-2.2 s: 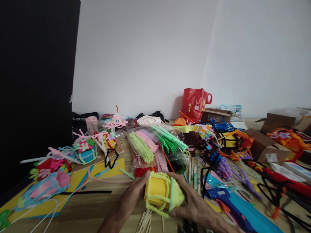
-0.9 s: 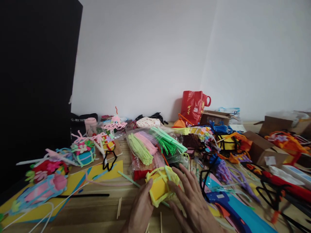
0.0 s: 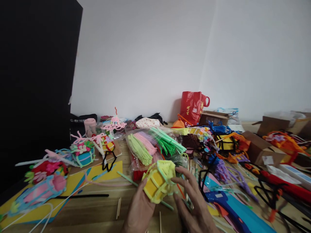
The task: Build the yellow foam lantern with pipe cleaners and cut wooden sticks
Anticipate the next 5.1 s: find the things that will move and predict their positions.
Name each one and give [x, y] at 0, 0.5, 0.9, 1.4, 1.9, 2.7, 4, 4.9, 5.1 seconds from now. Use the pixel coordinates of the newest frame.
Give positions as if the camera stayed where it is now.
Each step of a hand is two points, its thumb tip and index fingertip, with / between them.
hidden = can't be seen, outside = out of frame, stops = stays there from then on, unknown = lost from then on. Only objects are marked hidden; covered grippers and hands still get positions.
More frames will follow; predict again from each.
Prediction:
yellow foam lantern with pipe cleaner frame: [159, 181] [158, 178] [163, 184] [167, 191] [172, 204] [176, 215] [166, 196] stops
left hand: [146, 179]/[152, 171] [140, 179]/[148, 172] [146, 182]/[156, 176] [154, 181]/[162, 175] [164, 196]/[169, 197] [163, 222]/[167, 219] [154, 179]/[165, 180] [158, 186]/[168, 179] [159, 185]/[168, 183]
right hand: [178, 197]/[173, 182] [173, 184]/[170, 190] [170, 188]/[174, 204] [185, 170]/[178, 171] [180, 186]/[173, 177] [175, 194]/[171, 197] [177, 199]/[169, 180] [176, 195]/[167, 182] [175, 195]/[167, 182]

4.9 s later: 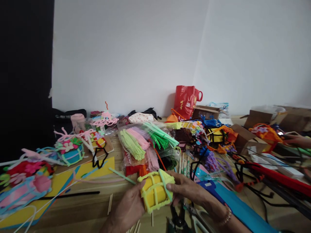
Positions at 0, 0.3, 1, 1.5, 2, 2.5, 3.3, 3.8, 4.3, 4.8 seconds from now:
yellow foam lantern with pipe cleaner frame: [156, 190] [156, 191] [155, 191] [155, 184] [155, 181] [154, 181] [154, 183] stops
left hand: [149, 181]/[159, 174] [149, 180]/[160, 178] [151, 183]/[159, 178] [155, 187]/[156, 175] [157, 186]/[155, 177] [156, 187]/[153, 176] [153, 184]/[153, 179] [153, 185]/[151, 180] [153, 189]/[149, 183] [152, 189]/[149, 184]
right hand: [167, 188]/[159, 176] [166, 188]/[159, 176] [166, 202]/[158, 175] [166, 194]/[161, 168] [166, 196]/[161, 169] [164, 194]/[162, 167] [168, 191]/[166, 168] [170, 191]/[166, 172] stops

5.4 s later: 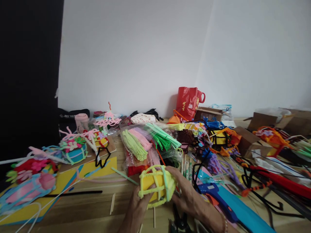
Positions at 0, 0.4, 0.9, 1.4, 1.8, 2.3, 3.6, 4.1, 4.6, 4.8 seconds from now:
yellow foam lantern with pipe cleaner frame: [157, 186] [153, 184] [151, 182] [154, 183] [153, 184] [151, 182] [154, 187] [155, 189] stops
left hand: [157, 187]/[155, 182] [152, 193]/[148, 179] [140, 172]/[145, 168] [142, 173]/[149, 168] [144, 175]/[151, 169] [155, 187]/[153, 170] [152, 180]/[156, 172] [153, 179]/[158, 173] [157, 189]/[155, 176] [156, 189]/[155, 178]
right hand: [171, 192]/[166, 172] [167, 196]/[166, 166] [165, 192]/[163, 169] [167, 193]/[161, 174] [166, 191]/[159, 175] [165, 187]/[160, 181] [168, 178]/[163, 174] [165, 179]/[160, 178] [165, 181]/[161, 178] [165, 182]/[163, 177]

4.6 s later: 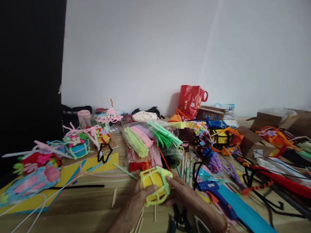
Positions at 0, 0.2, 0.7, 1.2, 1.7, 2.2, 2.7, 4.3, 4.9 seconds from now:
yellow foam lantern with pipe cleaner frame: [156, 185] [155, 186] [159, 184] [161, 179] [161, 179] [162, 179] [160, 181] [158, 182] [157, 183]
left hand: [158, 185]/[156, 173] [157, 185]/[156, 174] [158, 187]/[160, 173] [154, 178]/[155, 171] [156, 176]/[157, 171] [156, 177]/[156, 171] [156, 177]/[155, 171] [150, 178]/[149, 169] [153, 175]/[155, 168]
right hand: [166, 177]/[162, 175] [166, 178]/[163, 174] [165, 182]/[164, 172] [168, 176]/[167, 168] [168, 181]/[169, 165] [169, 183]/[171, 162] [167, 188]/[169, 164] [166, 191]/[166, 168] [164, 192]/[165, 169]

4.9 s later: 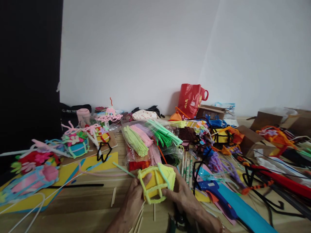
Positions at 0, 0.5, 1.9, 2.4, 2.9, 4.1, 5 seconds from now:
yellow foam lantern with pipe cleaner frame: [157, 183] [159, 180] [159, 179] [153, 176] [151, 176] [153, 176] [163, 184]
right hand: [164, 192]/[164, 168] [167, 188]/[167, 165] [166, 191]/[167, 166] [168, 196]/[164, 160] [168, 199]/[157, 172] [162, 192]/[156, 172] [175, 183]/[169, 176]

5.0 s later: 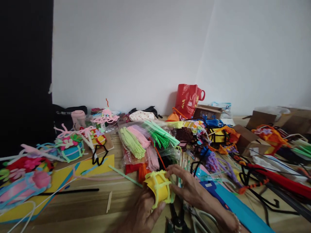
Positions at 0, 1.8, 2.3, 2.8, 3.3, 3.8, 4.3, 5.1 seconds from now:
left hand: [163, 207]/[166, 192] [161, 189]/[160, 199] [163, 189]/[164, 185] [163, 188]/[162, 193] [161, 186]/[162, 189] [158, 183]/[158, 194] [156, 182]/[157, 195] [158, 190]/[159, 196]
right hand: [172, 186]/[166, 179] [167, 181]/[169, 188] [168, 180]/[168, 186] [168, 179]/[168, 187] [167, 181]/[172, 190] [171, 189]/[171, 184] [166, 189]/[167, 194] [167, 184]/[168, 189]

